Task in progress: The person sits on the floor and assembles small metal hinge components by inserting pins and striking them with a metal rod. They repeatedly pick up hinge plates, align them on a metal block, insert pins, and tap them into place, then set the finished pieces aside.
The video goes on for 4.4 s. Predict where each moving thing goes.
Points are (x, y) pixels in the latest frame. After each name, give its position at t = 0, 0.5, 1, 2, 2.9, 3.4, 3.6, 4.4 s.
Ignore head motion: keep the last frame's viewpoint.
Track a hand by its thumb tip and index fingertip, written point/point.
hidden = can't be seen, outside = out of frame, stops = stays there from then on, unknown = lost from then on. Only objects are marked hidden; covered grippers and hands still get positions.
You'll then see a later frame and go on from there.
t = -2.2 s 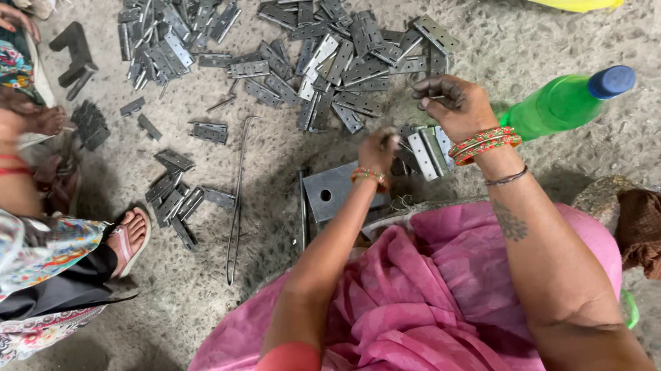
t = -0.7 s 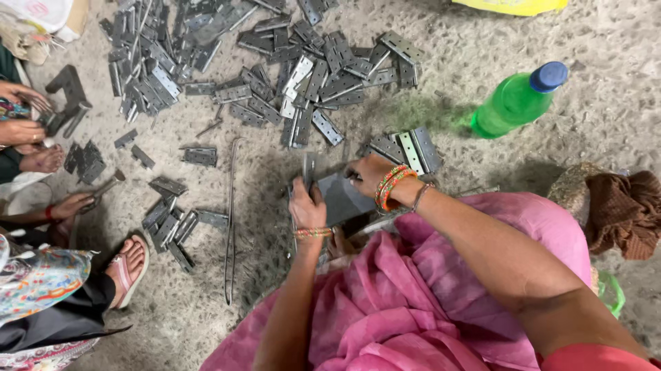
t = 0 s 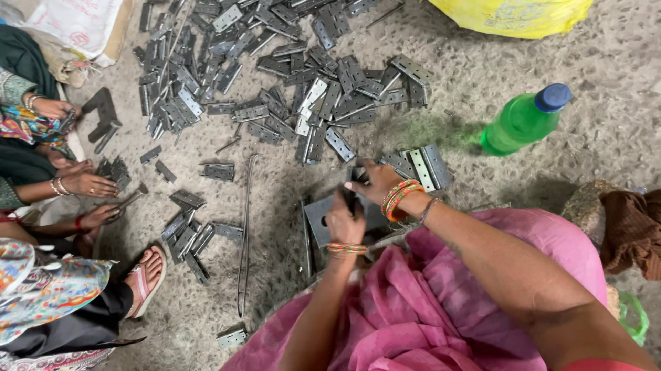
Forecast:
steel hinge: (353, 191) (372, 180) (390, 135) (391, 154) (371, 173) (359, 208) (370, 203) (378, 180)
left hand: (354, 200)/(346, 193) (366, 181)/(362, 173) (381, 173)/(374, 155) (373, 172)/(374, 162) (365, 187)/(360, 182) (358, 213)/(354, 211) (364, 212)/(367, 206) (364, 218)/(359, 212)
right hand: (350, 187)/(364, 163) (366, 167)/(370, 151) (396, 129)/(387, 122) (390, 143)/(384, 142) (371, 174)/(369, 165) (362, 203)/(364, 202) (373, 200)/(372, 198) (386, 181)/(381, 169)

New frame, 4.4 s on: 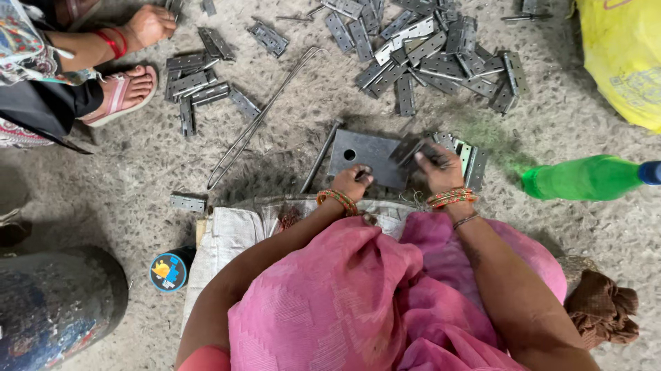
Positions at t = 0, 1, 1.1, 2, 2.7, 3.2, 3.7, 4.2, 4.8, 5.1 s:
metal rod hammer: (321, 157) (342, 111) (364, 100) (310, 146) (305, 155) stops
steel hinge: (410, 151) (414, 146) (425, 153) (467, 166) hidden hidden hidden hidden hidden hidden
steel hinge: (405, 95) (405, 95) (405, 95) (405, 95) (407, 89) (380, 121) (365, 141) (411, 156) (412, 165) (432, 167)
left hand: (374, 175)/(371, 168) (340, 138)/(331, 137) (354, 143)/(346, 136) (294, 162)/(290, 155) (415, 108)/(395, 84) (382, 123)/(376, 120) (355, 163)/(350, 153) (401, 169)/(393, 161) (396, 162)/(403, 167) (421, 167)/(422, 171)
right hand: (417, 157)/(419, 144) (418, 147)/(419, 142) (420, 150)/(417, 147) (467, 155)/(476, 148) (460, 148)/(460, 131) (428, 150)/(423, 139) (404, 165)/(404, 154) (403, 155)/(415, 143) (421, 164)/(419, 138) (444, 166)/(444, 140)

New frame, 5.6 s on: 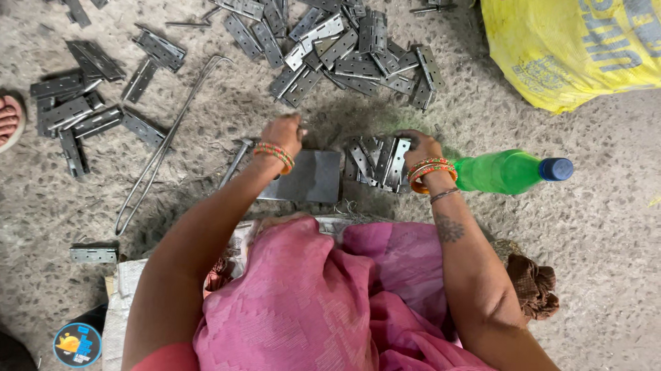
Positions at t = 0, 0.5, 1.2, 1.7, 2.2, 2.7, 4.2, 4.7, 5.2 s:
steel hinge: (283, 82) (283, 82) (302, 115) (277, 97) (333, 170) (336, 172) (409, 156) hidden hidden
steel hinge: hidden hidden (287, 82) (287, 82) (287, 82) (287, 82) (287, 82) (287, 82) (295, 92)
left hand: (301, 127)/(299, 121) (300, 92)/(301, 78) (296, 122)/(293, 110) (278, 121)/(267, 108) (322, 189)/(314, 177) (329, 179)/(325, 177) (305, 155)/(301, 151) (301, 95)/(300, 75) (284, 114)/(280, 101)
right hand: (410, 151)/(397, 133) (395, 147)/(394, 133) (372, 150)/(368, 138) (345, 167)/(341, 157) (328, 171)/(330, 172) (337, 172)/(339, 166) (420, 138)/(432, 121) (404, 145)/(408, 130) (374, 151)/(372, 138)

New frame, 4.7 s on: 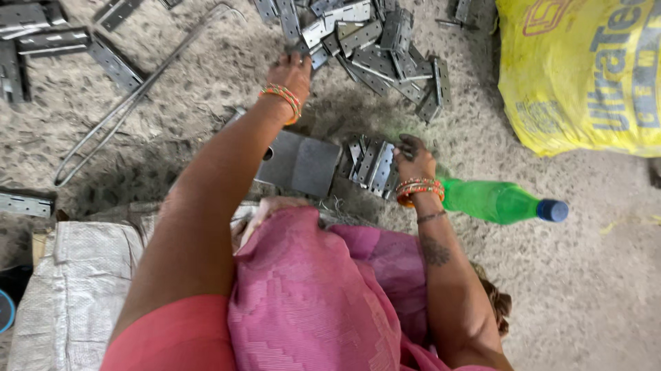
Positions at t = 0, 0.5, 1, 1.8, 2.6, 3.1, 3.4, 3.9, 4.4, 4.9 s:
steel hinge: (301, 54) (304, 70) (263, 114) (284, 147) (379, 167) stops
steel hinge: (317, 58) (317, 58) (317, 58) (317, 58) (317, 58) (317, 58) (313, 70) (296, 101) (292, 129) (324, 173)
left hand: (305, 75)/(309, 54) (283, 91)/(282, 75) (268, 110)/(264, 103) (292, 145)/(292, 132) (363, 156)/(359, 136) (307, 86)/(301, 59) (296, 95)/(290, 65) (279, 107)/(283, 110) (285, 153)/(281, 145) (316, 190)/(313, 170)
right hand: (396, 152)/(403, 138) (368, 151)/(367, 138) (361, 151)/(358, 140) (377, 149)/(375, 138) (394, 156)/(396, 151) (407, 149)/(412, 139) (401, 146)/(403, 135) (372, 148)/(371, 135) (339, 170)/(336, 159) (328, 168)/(331, 160)

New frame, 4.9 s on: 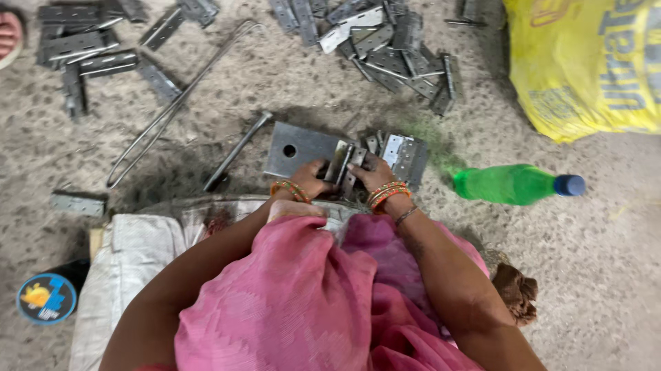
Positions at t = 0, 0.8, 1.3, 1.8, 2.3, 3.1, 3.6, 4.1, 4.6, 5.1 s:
steel hinge: (345, 168) (395, 160) (382, 158) (382, 158) (382, 158) hidden hidden hidden hidden hidden
steel hinge: (451, 76) (451, 76) (452, 79) (442, 89) (396, 119) (328, 169) (331, 177) (352, 163) (346, 169) (379, 153)
left hand: (337, 187)/(334, 169) (337, 183)/(338, 174) (290, 188)/(291, 179) (272, 184)/(275, 181) (313, 163)/(316, 130) (328, 181)/(330, 162) (317, 186)/(326, 173) (339, 163)/(353, 175) (343, 172)/(332, 179) (381, 191)/(369, 177)
right hand: (348, 166)/(349, 158) (398, 147)/(406, 137) (444, 95)/(462, 84) (432, 101)/(446, 92) (406, 121)/(405, 112) (332, 154)/(331, 145) (330, 161)/(344, 144) (371, 154)/(369, 135) (369, 154)/(369, 137) (395, 145)/(434, 150)

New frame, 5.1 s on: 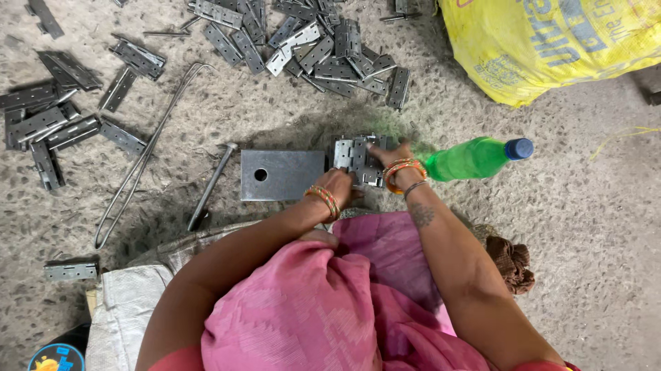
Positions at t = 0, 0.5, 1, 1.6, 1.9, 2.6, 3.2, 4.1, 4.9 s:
stack of steel hinges: (364, 160) (362, 158) (366, 157) (362, 158) (361, 162) (364, 161) (338, 174) (315, 170) (4, 242)
left hand: (361, 193)/(348, 182) (341, 166)/(334, 142) (354, 175)/(337, 132) (353, 184)/(339, 140) (354, 187)/(342, 143) (359, 169)/(328, 138) (354, 184)/(352, 168) (337, 172)/(337, 161) (149, 169)/(148, 140)
right hand: (365, 146)/(406, 141) (351, 161)/(402, 149) (348, 162)/(393, 153) (352, 159)/(394, 159) (354, 159)/(380, 167) (364, 156)/(379, 150) (356, 162)/(362, 149) (333, 154)/(347, 131) (123, 194)/(73, 108)

